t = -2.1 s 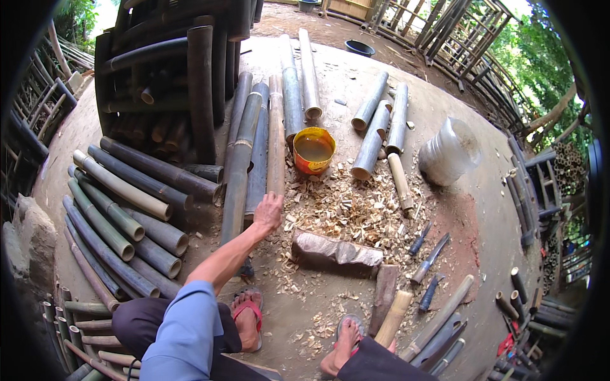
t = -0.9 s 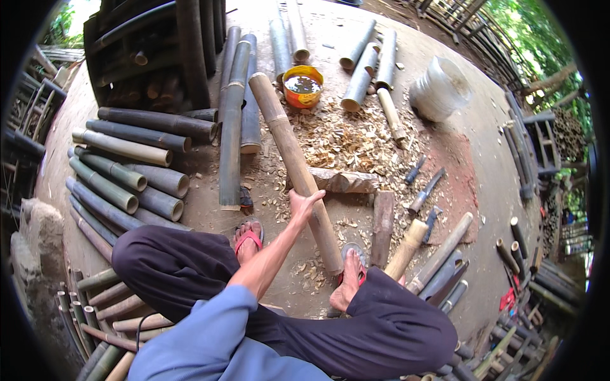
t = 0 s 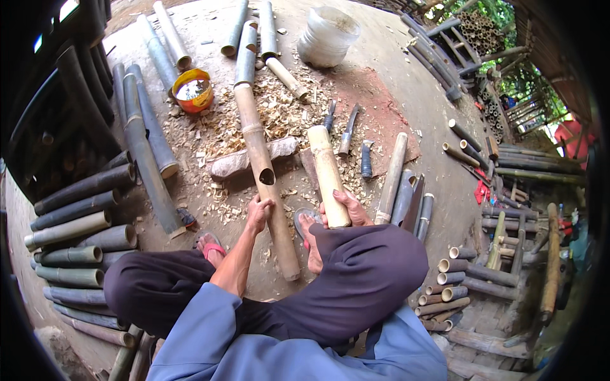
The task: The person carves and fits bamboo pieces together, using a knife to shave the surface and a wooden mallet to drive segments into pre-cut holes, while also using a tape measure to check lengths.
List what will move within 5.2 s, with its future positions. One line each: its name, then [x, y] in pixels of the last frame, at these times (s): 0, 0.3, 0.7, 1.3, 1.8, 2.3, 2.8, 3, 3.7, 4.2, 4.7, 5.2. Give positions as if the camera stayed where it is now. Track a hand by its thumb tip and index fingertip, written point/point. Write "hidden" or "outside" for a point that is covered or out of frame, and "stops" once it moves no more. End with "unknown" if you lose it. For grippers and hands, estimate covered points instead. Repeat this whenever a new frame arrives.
long tan bamboo pole with a hole: [265, 181] [257, 178] [259, 173] [244, 54] [237, 56] [257, 160] [266, 183] [272, 181] [264, 169] [259, 167] stops
short pale bamboo tube: [329, 177] [320, 169] [322, 185] [354, 194] [346, 198] [337, 174] [308, 172] [327, 168] [200, 73] [204, 56] [268, 106] [261, 146]
left hand: [270, 201]/[268, 193] [265, 198]/[257, 188] [277, 196]/[268, 190] [266, 97]/[248, 74] [261, 91]/[245, 70] [269, 178]/[257, 167] [282, 195]/[272, 193] [288, 193]/[275, 191] [285, 199]/[274, 194] [266, 195]/[249, 189] [266, 142]/[259, 118] [268, 169]/[260, 152]
right hand: [335, 194]/[331, 188] [326, 200]/[338, 174] [318, 212]/[333, 196] [311, 233]/[310, 218] [307, 237]/[310, 222] [345, 199]/[342, 191] [341, 190]/[334, 175] [357, 188]/[352, 170] [206, 74]/[214, 61] [209, 54]/[218, 45] [294, 93]/[300, 78] [318, 208]/[334, 185]

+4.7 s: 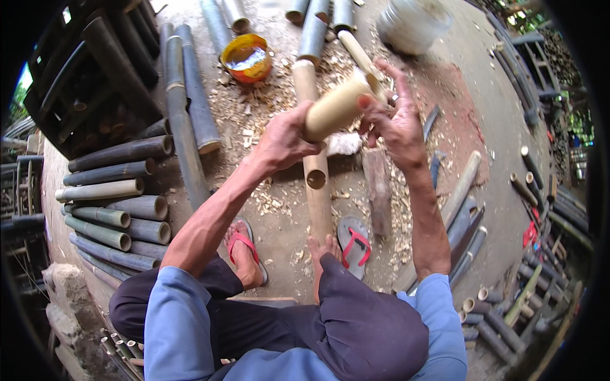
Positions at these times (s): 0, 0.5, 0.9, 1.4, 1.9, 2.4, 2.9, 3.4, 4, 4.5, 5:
short pale bamboo tube: [334, 110] [319, 149] [332, 170] [324, 173] [321, 179] [342, 176] [334, 180] [334, 180] [334, 180] [345, 168] [340, 169]
brown wooden mallet: [377, 192] [378, 186] [393, 186] [361, 195] [367, 201] [402, 196] [391, 211] [355, 258] stops
long dark gray-green bamboo pole: [183, 129] [183, 129] [183, 129] [183, 129] [183, 129] [183, 129] [183, 129] [216, 60] [371, 126] [369, 141] [377, 159]
left hand: [325, 144]/[323, 111] [323, 173]/[319, 149] [331, 191]/[329, 156] [359, 177]/[347, 149] [366, 178]/[358, 151] [374, 175]/[363, 148] [214, 169]/[183, 161] [215, 151]/[194, 127] [313, 160]/[307, 123] [351, 185]/[345, 155] [385, 234]/[388, 213]
right hand: [374, 98]/[384, 73] [370, 217]/[394, 196] [375, 238]/[406, 195] [374, 245]/[405, 178] [383, 245]/[421, 184] [382, 241]/[425, 196] [375, 247]/[413, 216] [439, 201]/[466, 174] [376, 221]/[415, 171] [362, 202]/[405, 150] [387, 180]/[423, 136]

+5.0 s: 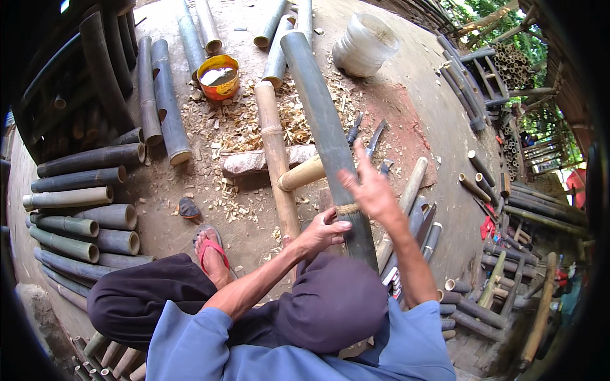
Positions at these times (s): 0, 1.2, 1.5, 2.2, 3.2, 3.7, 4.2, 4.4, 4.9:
long tan bamboo pole with a hole: [279, 176] [279, 176] [279, 176] [279, 176] [279, 176] [279, 176] [150, 94] [75, 62] [40, 208]
short pale bamboo tube: [303, 173] [303, 173] [303, 173] [303, 173] [303, 173] [303, 173] [220, 47] outside [34, 183]
brown wooden mallet: [326, 200] [390, 191] [375, 132] [348, 148] hidden hidden hidden hidden hidden
long dark gray-green bamboo pole: [335, 157] [323, 141] [319, 134] [325, 146] [324, 151] [306, 146] outside outside [75, 207]
left hand: [348, 222]/[348, 209] [355, 220]/[350, 211] [353, 217]/[347, 206] [352, 218]/[347, 206] [338, 185]/[334, 183] [341, 187]/[335, 181] [316, 99]/[258, 37] outside [57, 154]/[57, 160]
right hand: [346, 170]/[372, 137] [375, 234]/[392, 214] [374, 174]/[387, 143] [367, 186]/[382, 149] [352, 264]/[339, 266] [353, 283]/[363, 269] [357, 210]/[369, 184] [351, 173]/[362, 148] [284, 245]/[296, 230]

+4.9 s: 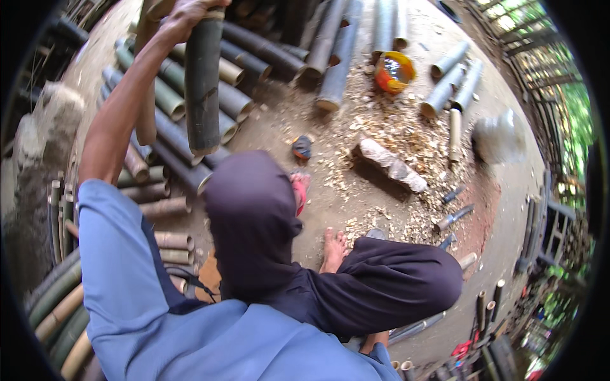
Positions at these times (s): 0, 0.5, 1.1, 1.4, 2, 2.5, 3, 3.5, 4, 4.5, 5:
long tan bamboo pole with a hole: [148, 33] [107, 150] [156, 78] stops
short pale bamboo tube: [164, 8] [162, 41] [163, 80] stops
long dark gray-green bamboo pole: [204, 57] [158, 156] [248, 71] stops
thick blue-gray bamboo with two holes: [340, 55] [340, 55] [340, 55] [340, 55] [340, 55] [340, 48] [366, 88] [362, 48] stops
long weathered gray-beige bamboo pole: [466, 261] [466, 261] [466, 261] [466, 261] [466, 261] [466, 261] [466, 261] [466, 261] [466, 261] [445, 297] [462, 291]
left hand: [221, 1]/[215, 6] [206, 88]/[195, 91] [285, 201]/[277, 191] [273, 190]/[263, 186] [273, 167]/[271, 160] [321, 100]/[297, 87] [343, 139]/[351, 143] [301, 74]/[300, 73] [294, 132]/[296, 128] [322, 152]/[322, 146] [341, 173]/[341, 167]
right hand: [334, 232]/[351, 228] [350, 222]/[361, 213] [377, 243]/[381, 236] [375, 242]/[378, 234] [382, 236]/[387, 226] [379, 238]/[382, 230] [370, 179]/[367, 170] [397, 234]/[400, 228] [369, 306]/[384, 311] [381, 286]/[389, 290] [394, 285]/[404, 290]

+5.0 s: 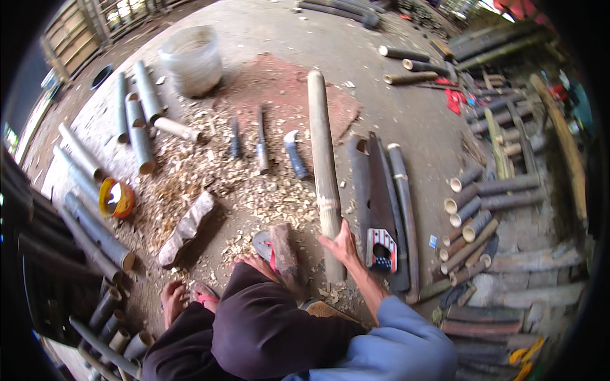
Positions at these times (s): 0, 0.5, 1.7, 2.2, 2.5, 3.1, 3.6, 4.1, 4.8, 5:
long weathered gray-beige bamboo pole: [325, 176] [138, 206] [218, 238] [195, 232] stops
black and orange tape measure: [168, 308] [168, 308] [175, 298] [105, 301] [187, 276] [197, 253] [181, 236] [244, 282] stops
short curved knife with black handle: [295, 154] [295, 154] [295, 154] [295, 154] [295, 154] [302, 153] [309, 163] [244, 251] stops
left hand: [184, 286]/[183, 280] [170, 217]/[167, 208] [170, 290]/[172, 289] [98, 278]/[112, 275] [203, 275]/[189, 258] [197, 241]/[206, 242] [177, 224]/[186, 221] [234, 267]/[246, 269] stops
right hand: [321, 237]/[337, 219] [206, 256]/[206, 219] [250, 279]/[254, 265] [241, 279]/[235, 273] [207, 270]/[199, 265] [298, 166]/[303, 150] [302, 161]/[305, 155] [259, 252]/[249, 246] stops

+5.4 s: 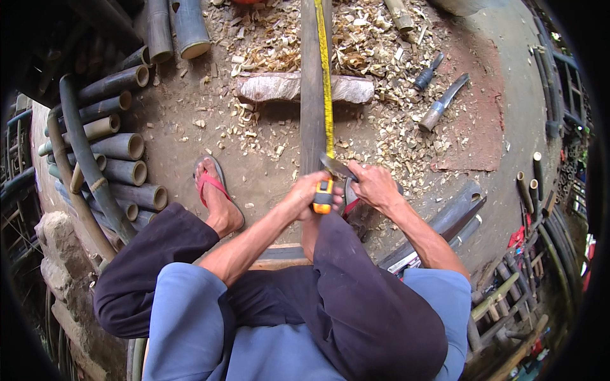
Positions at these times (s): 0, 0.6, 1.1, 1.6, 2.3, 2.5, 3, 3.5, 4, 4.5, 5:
black and orange tape measure: [323, 196] [232, 144] [212, 135] stops
short curved knife with black handle: [345, 170] [457, 144] stops
short pale bamboo tube with a node: [398, 13] [398, 13] outside [408, 47] [307, 152] [304, 164] [310, 195] [299, 192] [303, 185] [298, 184] [135, 124]
long-bladed knife: [443, 102] [443, 102] [443, 102] [443, 102] [447, 101] [458, 109] [431, 124] [396, 148] [364, 130] [378, 154] [341, 41]
left hand: [326, 172]/[334, 179] [225, 124]/[228, 127] [207, 112]/[202, 100] [399, 77]/[407, 34] [318, 137]/[284, 109] [313, 150]/[281, 125] [315, 169]/[288, 152] [304, 169]/[272, 150] [317, 182]/[277, 161] [318, 178]/[279, 156] [201, 89]/[182, 76]
right hand: [355, 183]/[357, 172] [448, 145]/[456, 147] [387, 23]/[406, 24] [448, 102]/[439, 68] [439, 107]/[435, 105] [431, 125]/[435, 120] [409, 168]/[422, 158] [409, 190]/[415, 183] [401, 142]/[402, 136] [406, 161]/[410, 157] [361, 99]/[360, 64]

